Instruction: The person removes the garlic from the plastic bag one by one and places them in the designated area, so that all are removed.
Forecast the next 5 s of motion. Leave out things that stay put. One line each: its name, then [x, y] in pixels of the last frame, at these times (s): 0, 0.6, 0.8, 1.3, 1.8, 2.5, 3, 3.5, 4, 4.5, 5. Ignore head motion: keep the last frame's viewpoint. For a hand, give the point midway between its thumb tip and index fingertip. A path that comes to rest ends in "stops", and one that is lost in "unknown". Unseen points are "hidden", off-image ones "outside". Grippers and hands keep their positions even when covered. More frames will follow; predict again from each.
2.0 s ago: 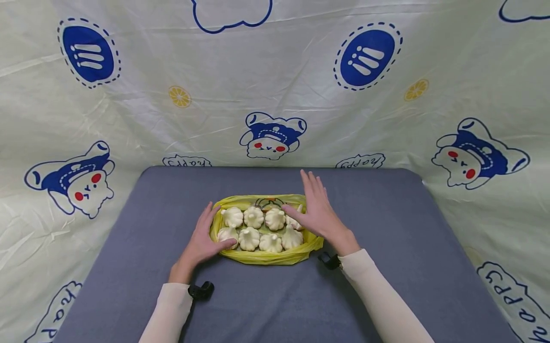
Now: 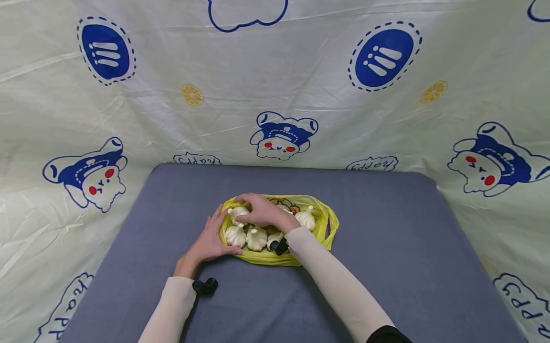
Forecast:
white garlic bulb: [239, 215] [239, 217] [240, 218] [240, 217] [241, 212] [253, 201] [282, 202] [320, 200] [343, 204] [347, 211] [349, 209]
right hand: [245, 208] [247, 212] [248, 212] [250, 212] [251, 207] [265, 197] [296, 200] [334, 198] [357, 204] [361, 212] [362, 210]

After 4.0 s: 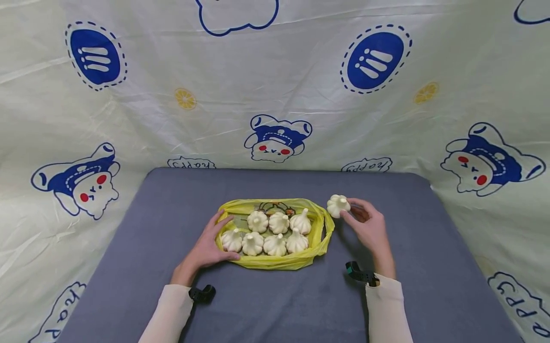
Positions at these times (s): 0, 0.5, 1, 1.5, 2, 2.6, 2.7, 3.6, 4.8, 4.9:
right hand: [352, 205] [356, 213] [357, 211] [353, 214] [350, 213] [345, 206] [342, 204] [290, 201] [266, 213] [266, 214]

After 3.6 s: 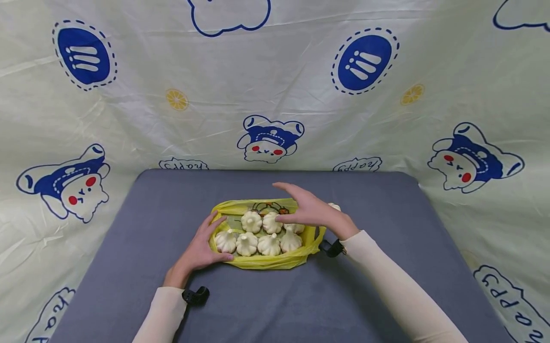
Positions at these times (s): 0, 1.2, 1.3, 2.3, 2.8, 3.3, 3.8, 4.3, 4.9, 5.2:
white garlic bulb: [251, 222] [251, 222] [251, 222] [250, 222] [249, 222] [249, 222] [249, 218] [257, 212] [285, 196] [309, 193]
right hand: [283, 200] [259, 213] [259, 214] [258, 218] [257, 217] [256, 219] [256, 215] [265, 209] [294, 193] [317, 191]

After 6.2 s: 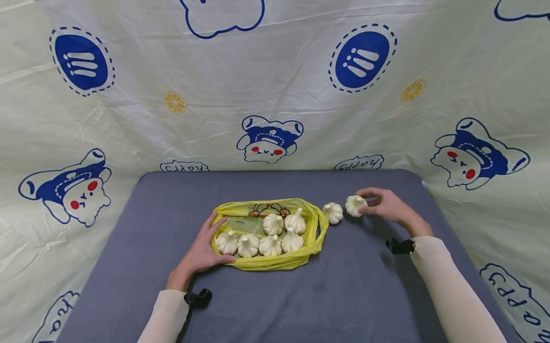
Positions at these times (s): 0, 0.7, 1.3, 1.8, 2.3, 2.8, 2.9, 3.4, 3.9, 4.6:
right hand: [363, 201] [360, 209] [363, 205] [361, 208] [365, 200] [355, 185] [349, 184] [319, 186] [289, 197] [253, 229]

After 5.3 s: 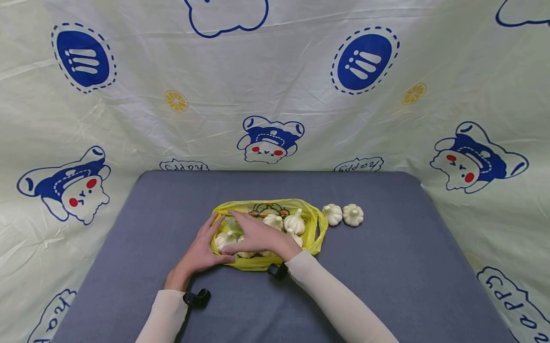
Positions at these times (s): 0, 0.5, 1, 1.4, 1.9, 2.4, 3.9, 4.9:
white garlic bulb: [226, 241] [226, 241] [226, 243] [225, 244] [225, 244] [224, 239] [298, 201] [371, 207]
right hand: [236, 227] [235, 235] [234, 240] [233, 241] [238, 239] [237, 234] [313, 201] [383, 207]

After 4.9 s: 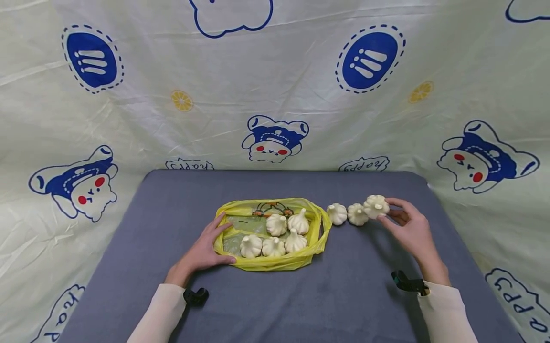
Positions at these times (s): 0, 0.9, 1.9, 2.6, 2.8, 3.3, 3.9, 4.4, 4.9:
right hand: [388, 207] [396, 212] [391, 215] [400, 208] [400, 203] [381, 197] [341, 199] [309, 200] [276, 209]

